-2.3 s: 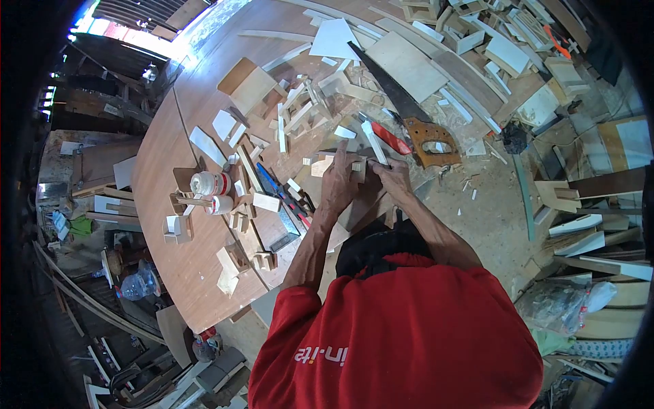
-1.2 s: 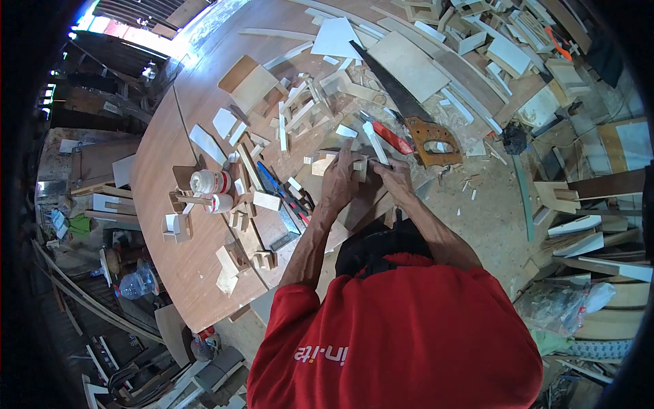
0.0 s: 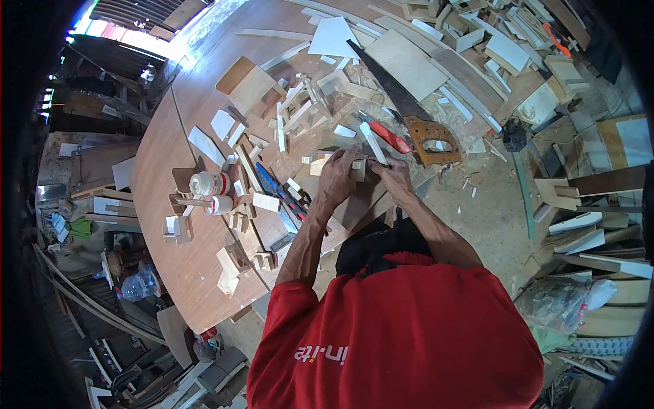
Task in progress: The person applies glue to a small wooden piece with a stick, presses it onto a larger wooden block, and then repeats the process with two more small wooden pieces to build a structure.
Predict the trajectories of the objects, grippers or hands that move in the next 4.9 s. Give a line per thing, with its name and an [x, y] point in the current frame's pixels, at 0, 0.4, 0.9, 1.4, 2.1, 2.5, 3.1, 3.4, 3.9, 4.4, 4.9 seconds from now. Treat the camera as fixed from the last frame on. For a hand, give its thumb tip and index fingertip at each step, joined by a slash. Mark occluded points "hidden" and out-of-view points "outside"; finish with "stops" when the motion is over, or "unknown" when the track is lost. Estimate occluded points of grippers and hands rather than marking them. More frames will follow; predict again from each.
wooden glue stick: [373, 143] [373, 143] [373, 144] [376, 144] [385, 136] [385, 138] [385, 139] [384, 139] [384, 139] [381, 134] [420, 152]
left hand: [351, 172]/[358, 146] [351, 174]/[358, 148] [353, 173]/[359, 149] [321, 183]/[309, 156] [318, 179]/[292, 162] [317, 171]/[307, 150] [312, 172]/[314, 153] [312, 172]/[313, 152] [314, 180]/[293, 157] [315, 181]/[294, 161] [270, 219]/[257, 212]
right hand: [372, 166]/[370, 161] [373, 167]/[370, 162] [371, 167]/[370, 164] [372, 165]/[371, 160] [376, 160]/[376, 155] [374, 161]/[375, 157] [371, 164]/[375, 154] [371, 163]/[374, 154] [372, 162]/[374, 153] [371, 158]/[372, 150] [410, 175]/[408, 167]

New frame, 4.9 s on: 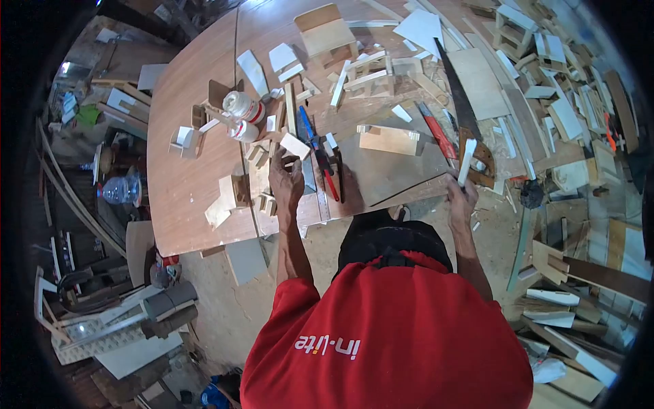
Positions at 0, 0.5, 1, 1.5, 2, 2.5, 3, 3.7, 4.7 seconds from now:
wooden glue stick: [466, 163] [421, 182] [408, 190] [369, 152] [386, 151] [385, 146] [389, 153] [386, 169] [376, 179]
small wooden piece: [331, 140] [331, 140] [328, 136] [341, 161] [350, 166] [361, 178] [356, 172] [348, 171] [348, 168]
left hand: [297, 163]/[286, 151] [332, 153]/[325, 135] [331, 149]/[323, 130] [339, 166]/[337, 156] [352, 178]/[349, 173] [361, 192]/[359, 167] [354, 181]/[351, 165] [345, 179]/[348, 171] [342, 176]/[344, 167]
right hand: [448, 178]/[448, 171] [409, 198]/[405, 192] [391, 204]/[389, 201] [347, 169]/[349, 160] [362, 165]/[361, 155] [368, 168]/[365, 169] [373, 174]/[369, 174] [385, 192]/[381, 182] [389, 204]/[388, 183]

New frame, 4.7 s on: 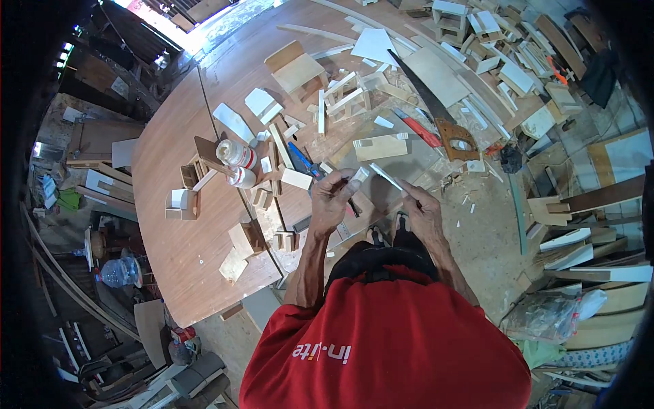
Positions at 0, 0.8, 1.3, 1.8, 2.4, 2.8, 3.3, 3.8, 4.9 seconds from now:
wooden glue stick: [387, 178] [388, 173] [379, 174] [378, 169] [376, 171] [386, 169] [377, 179] [413, 169] [449, 155]
small wooden piece: [361, 176] [355, 173] [354, 170] [354, 170] [360, 173] [358, 172] [358, 172] [363, 170] [401, 153]
left hand: [358, 183]/[357, 175] [353, 181]/[352, 171] [355, 179]/[354, 170] [351, 177]/[351, 167] [356, 180]/[359, 172] [353, 181]/[354, 172] [355, 179]/[354, 169] [362, 179]/[363, 167] [401, 159]/[379, 138]
right hand: [405, 196]/[398, 178] [403, 192]/[402, 178] [393, 194]/[392, 179] [395, 186]/[392, 175] [392, 185]/[386, 175] [405, 184]/[401, 170] [401, 195]/[393, 179] [422, 188]/[419, 175] [458, 169]/[452, 168]

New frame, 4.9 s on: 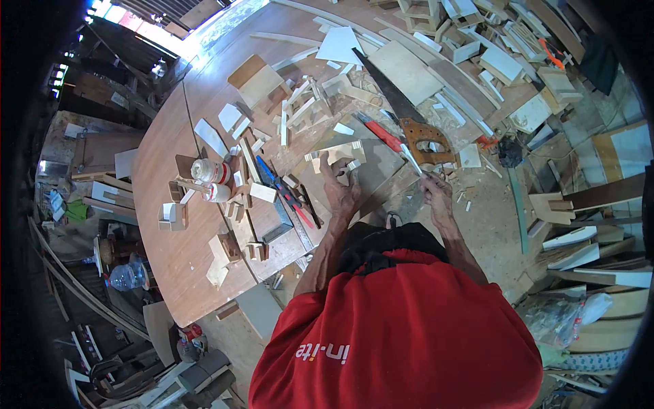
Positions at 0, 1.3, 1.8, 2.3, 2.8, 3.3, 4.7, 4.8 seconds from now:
wooden glue stick: [412, 161] [415, 152] [402, 149] [397, 147] [388, 151] [395, 156] [385, 150] [385, 150]
left hand: [354, 170]/[327, 151] [364, 172]/[336, 159] [359, 173]/[335, 155] [358, 171]/[335, 151] [363, 174]/[353, 157] [361, 173]/[357, 161] [366, 176]/[359, 160] [368, 177]/[359, 163]
right hand: [423, 177]/[417, 175] [412, 172]/[414, 171] [396, 171]/[402, 170] [385, 169]/[390, 170] [377, 172]/[378, 169] [382, 172]/[382, 172] [376, 166]/[376, 166] [374, 166]/[374, 166]

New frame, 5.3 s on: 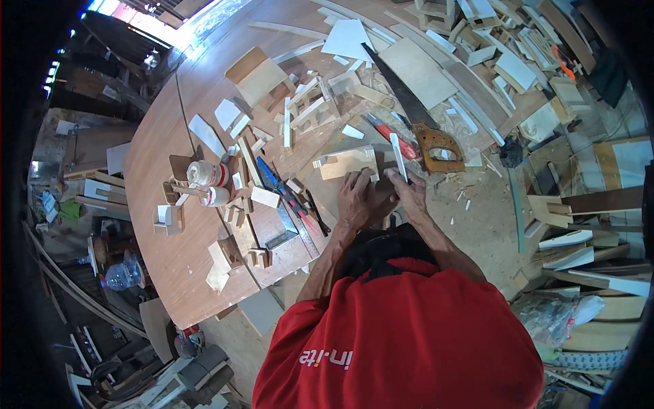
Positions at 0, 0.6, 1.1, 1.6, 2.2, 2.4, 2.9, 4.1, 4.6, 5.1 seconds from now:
wooden glue stick: [399, 157] [392, 150] [393, 149] [393, 148] [393, 146] [393, 146] [392, 144] [386, 148] stops
large wooden block assembly: [345, 164] [347, 163] [346, 163] [346, 163] [345, 162] [345, 163] [345, 164] [342, 156] [342, 150] [341, 150]
small wooden piece: [374, 176] [373, 172] [373, 171] [372, 171] [371, 169] [371, 170] [372, 171] [369, 155] stops
left hand: [372, 187]/[370, 171] [369, 179]/[370, 168] [368, 180]/[371, 165] [364, 178]/[370, 164] [364, 177]/[365, 163] [362, 183]/[360, 170] [361, 178]/[362, 173] [352, 160]/[353, 159] stops
right hand: [390, 175]/[387, 172] [385, 168]/[385, 158] [385, 167]/[384, 157] [384, 166]/[384, 158] [383, 164]/[383, 157] [383, 163]/[383, 156] [381, 162]/[382, 156] [378, 164]/[378, 148] [376, 163]/[378, 152] [371, 163]/[374, 149]

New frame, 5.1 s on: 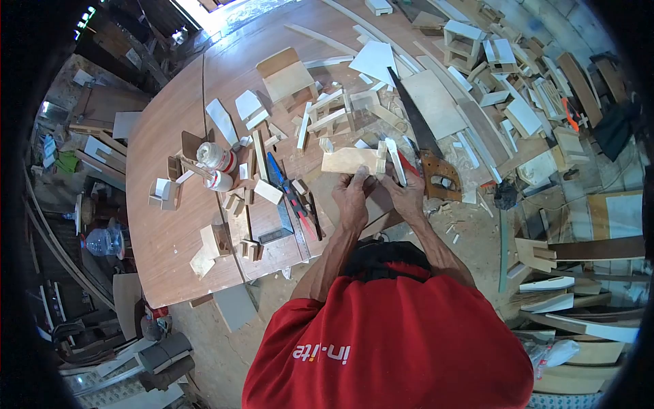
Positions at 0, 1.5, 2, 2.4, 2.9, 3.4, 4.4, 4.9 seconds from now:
wooden glue stick: [396, 162] [420, 163] [421, 161] [427, 155] [429, 139] [405, 140] [404, 128] [417, 151]
large wooden block assembly: [353, 161] [367, 170] [373, 167] [374, 163] [381, 165] [375, 172] [370, 167] [357, 152]
small wooden piece: [380, 167] [392, 193] [397, 187] [399, 181] [385, 196] [370, 209] hidden hidden
left hand: [363, 168]/[362, 167] [372, 182]/[374, 175] [379, 178]/[381, 174] [381, 175]/[384, 171] [375, 180]/[379, 174] [371, 187]/[369, 185] [368, 176]/[376, 174] [359, 161]/[364, 157]
right hand: [379, 177]/[383, 165] [401, 179]/[404, 166] [404, 175]/[406, 164] [407, 174]/[412, 160] [422, 151]/[416, 158] [398, 154]/[396, 155] [405, 146]/[398, 151] [398, 165]/[395, 166]

